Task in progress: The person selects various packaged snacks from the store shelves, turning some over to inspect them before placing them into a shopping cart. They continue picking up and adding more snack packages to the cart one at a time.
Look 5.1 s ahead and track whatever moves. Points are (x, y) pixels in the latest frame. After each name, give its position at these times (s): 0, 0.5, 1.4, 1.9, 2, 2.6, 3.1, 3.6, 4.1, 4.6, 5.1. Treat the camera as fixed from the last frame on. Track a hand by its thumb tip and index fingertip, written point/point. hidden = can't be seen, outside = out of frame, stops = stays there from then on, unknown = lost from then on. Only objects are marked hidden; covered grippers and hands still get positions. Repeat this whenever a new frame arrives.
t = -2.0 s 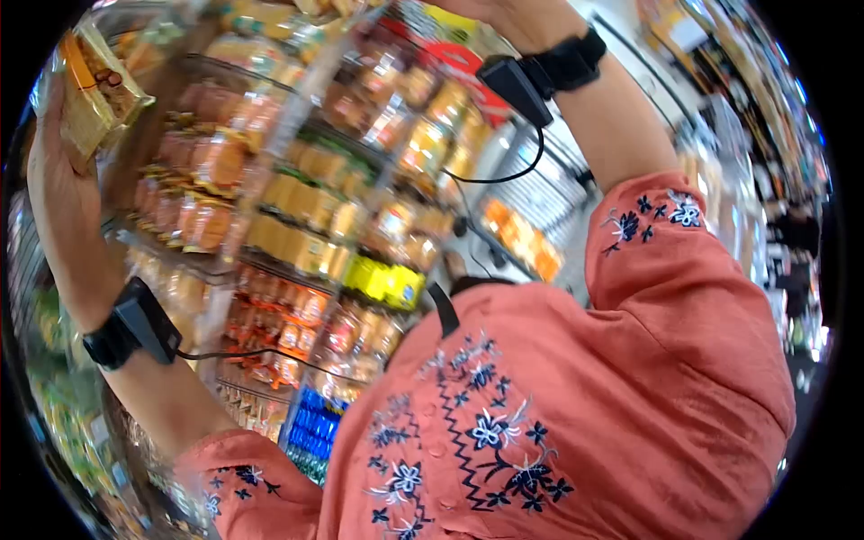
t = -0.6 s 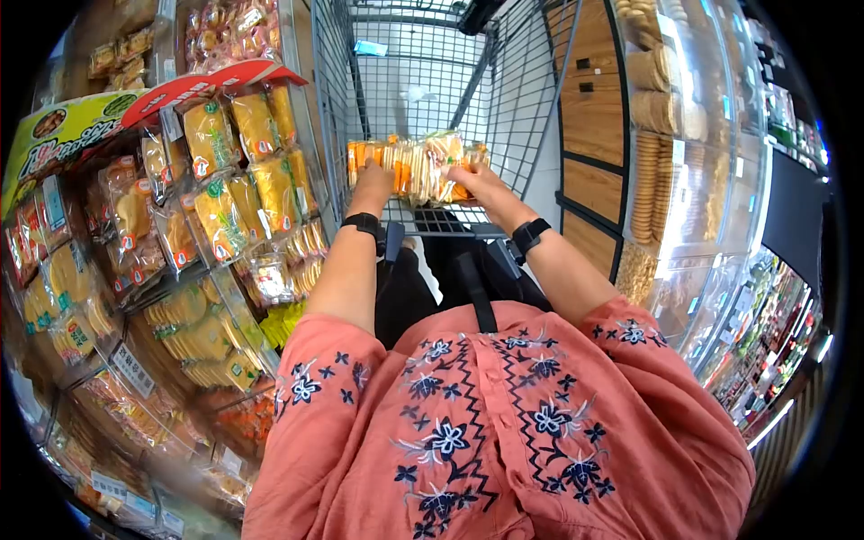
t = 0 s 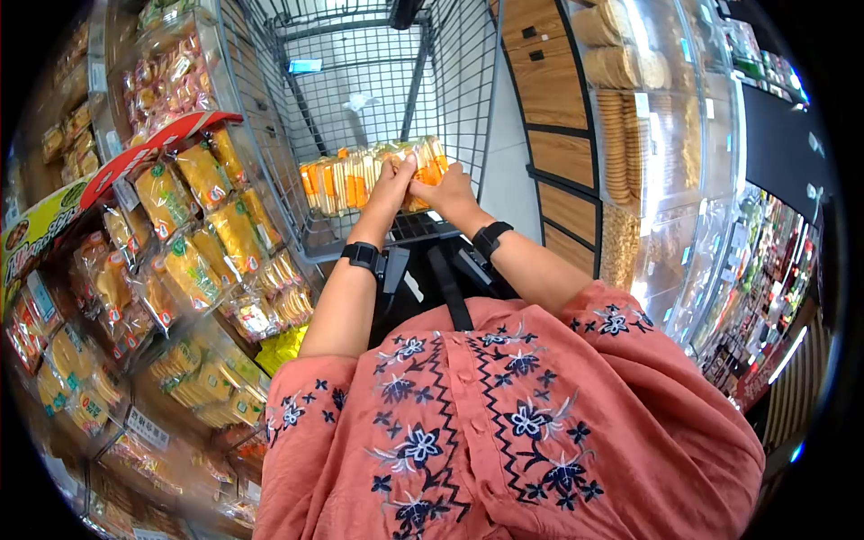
left hand: (410, 153)/(407, 157) (419, 162)/(418, 169) (305, 284)/(299, 266) outside outside outside outside outside outside/(132, 537) outside/(130, 533) outside/(138, 539)
right hand: (408, 187)/(449, 175) (428, 203)/(451, 190) unknown

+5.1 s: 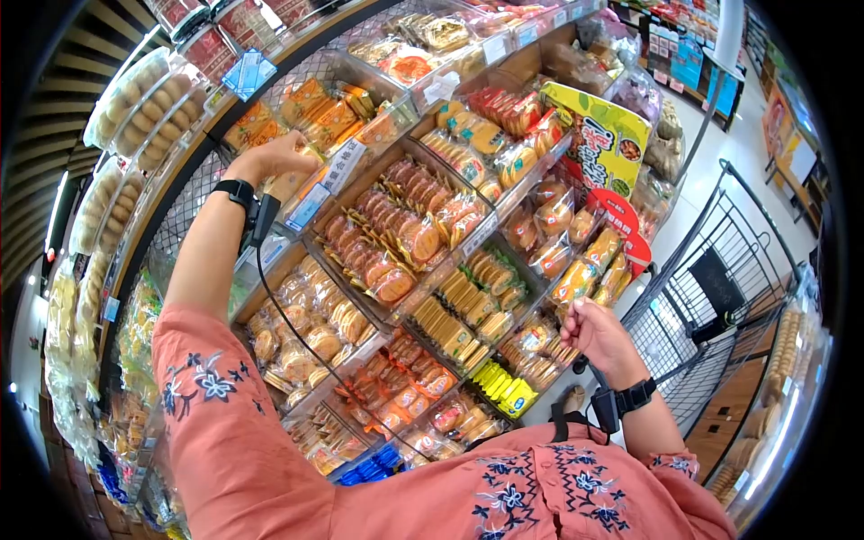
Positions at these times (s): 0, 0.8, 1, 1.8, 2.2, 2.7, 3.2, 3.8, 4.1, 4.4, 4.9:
bunch of orange and cream snack packets: (293, 173) (294, 174) (293, 171) (408, 151) (623, 308) (643, 358) (639, 387) (633, 384) stops
left hand: (315, 166)/(300, 145) (313, 169)/(304, 143) (313, 164)/(302, 141) (376, 131)/(394, 113) (650, 296)/(640, 274) (667, 349)/(654, 322) (653, 391)/(648, 360) (636, 390)/(632, 370) (630, 393)/(627, 373) (628, 400)/(628, 377) (625, 373)/(628, 348)
right hand: (580, 302)/(576, 314) (579, 306)/(575, 318) (584, 304)/(580, 315) (567, 270)/(559, 231) (652, 308)/(619, 299) (682, 365)/(663, 370) (671, 386)/(656, 393) (643, 397)/(644, 405) (645, 394)/(643, 409) (636, 398)/(639, 415) (651, 368)/(647, 383)

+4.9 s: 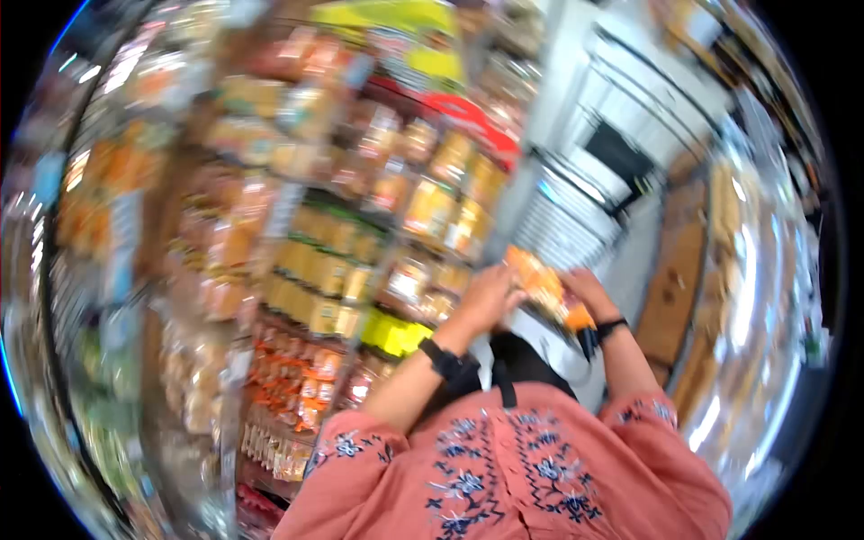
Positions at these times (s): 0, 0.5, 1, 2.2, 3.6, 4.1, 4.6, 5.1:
bunch of orange and cream snack packets: (69, 219) (69, 219) (69, 219) (77, 211) (79, 231) (152, 216) (435, 199) (555, 256)
left hand: (519, 296)/(514, 266) (101, 264)/(73, 257) (104, 286)/(81, 274) unknown
right hand: (559, 274)/(561, 290) (243, 253)/(265, 248) (61, 218)/(75, 192) (73, 187)/(79, 186) (90, 229)/(72, 217) (113, 232)/(97, 202) (439, 156)/(421, 149) (552, 250)/(543, 254)

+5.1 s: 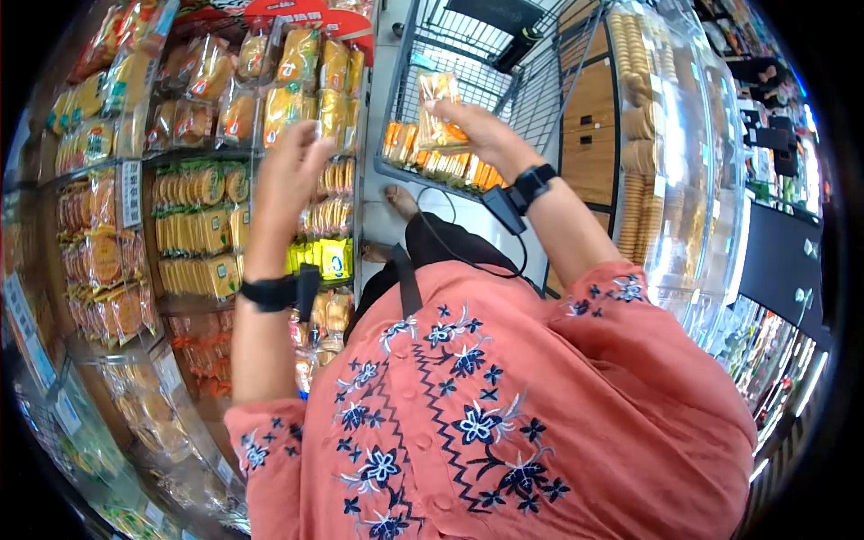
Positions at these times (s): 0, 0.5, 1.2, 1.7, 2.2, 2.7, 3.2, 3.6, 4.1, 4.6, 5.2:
bunch of orange and cream snack packets: (439, 111) (422, 141) stops
left hand: (326, 142)/(314, 127) (365, 170)/(353, 162) (351, 209)/(339, 204) (360, 211)/(347, 205) (342, 227)/(331, 222) (336, 224)/(326, 221) (318, 229)/(307, 223) (59, 303)/(46, 285) unknown
right hand: (430, 104)/(424, 114) (402, 139)/(425, 150) (400, 142)/(431, 148) (420, 141)/(442, 137) (419, 127)/(435, 119) (390, 142)/(402, 145) (397, 123)/(402, 120) outside (72, 202)/(65, 161) (77, 195)/(69, 164) (78, 194)/(68, 164)

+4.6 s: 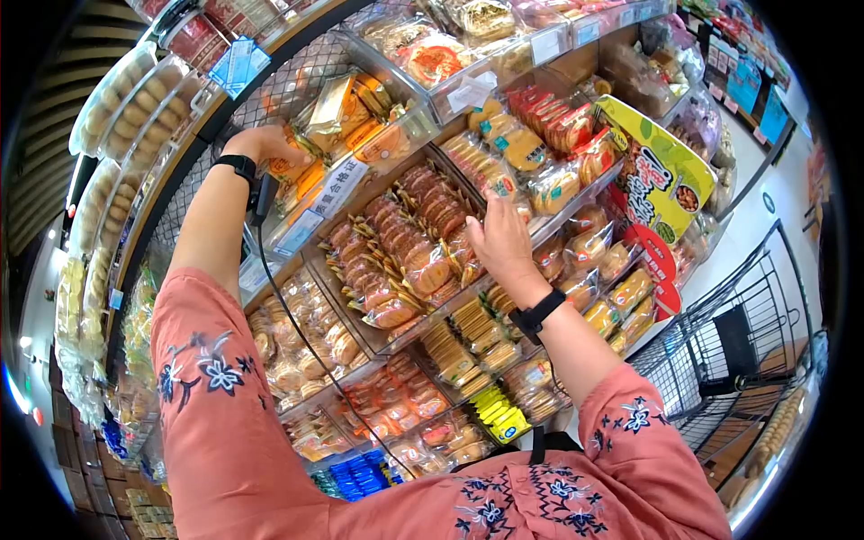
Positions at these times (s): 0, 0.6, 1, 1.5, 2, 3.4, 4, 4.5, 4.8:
bunch of orange and cream snack packets: (286, 155) (286, 163) (287, 165) (275, 134) (348, 173) (642, 462) (636, 464) (636, 464) hidden
left hand: (304, 161)/(279, 141) (304, 163)/(277, 130) (301, 173)/(290, 136) (281, 158)/(261, 97) (321, 174)/(327, 143) (651, 482)/(654, 440) (643, 468)/(649, 442) (610, 322)/(596, 248) (313, 114)/(294, 95)
right hand: (473, 219)/(490, 192) (475, 221)/(490, 192) (476, 221)/(489, 193) (475, 219)/(489, 195) (536, 311)/(541, 294) (659, 482)/(655, 484) (640, 479)/(645, 488) (678, 377)/(678, 376) (533, 276)/(542, 258)

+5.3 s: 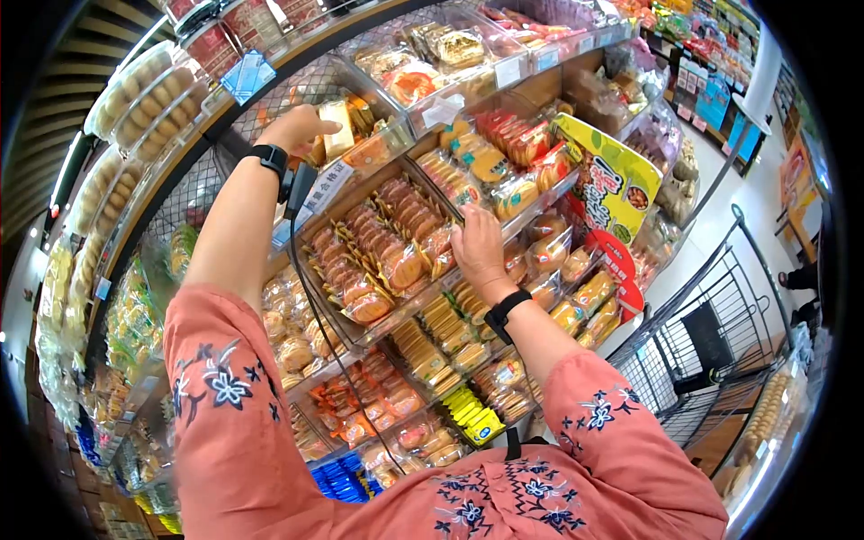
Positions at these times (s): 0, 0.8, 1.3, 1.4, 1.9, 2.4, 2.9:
bunch of orange and cream snack packets: (333, 128) (328, 137) (317, 145) stops
left hand: (337, 126)/(312, 136) (328, 141)/(315, 124) (338, 141)/(309, 109) (340, 138)/(312, 110) (343, 137)/(313, 113) (341, 143)/(315, 107) (336, 143)/(315, 105)

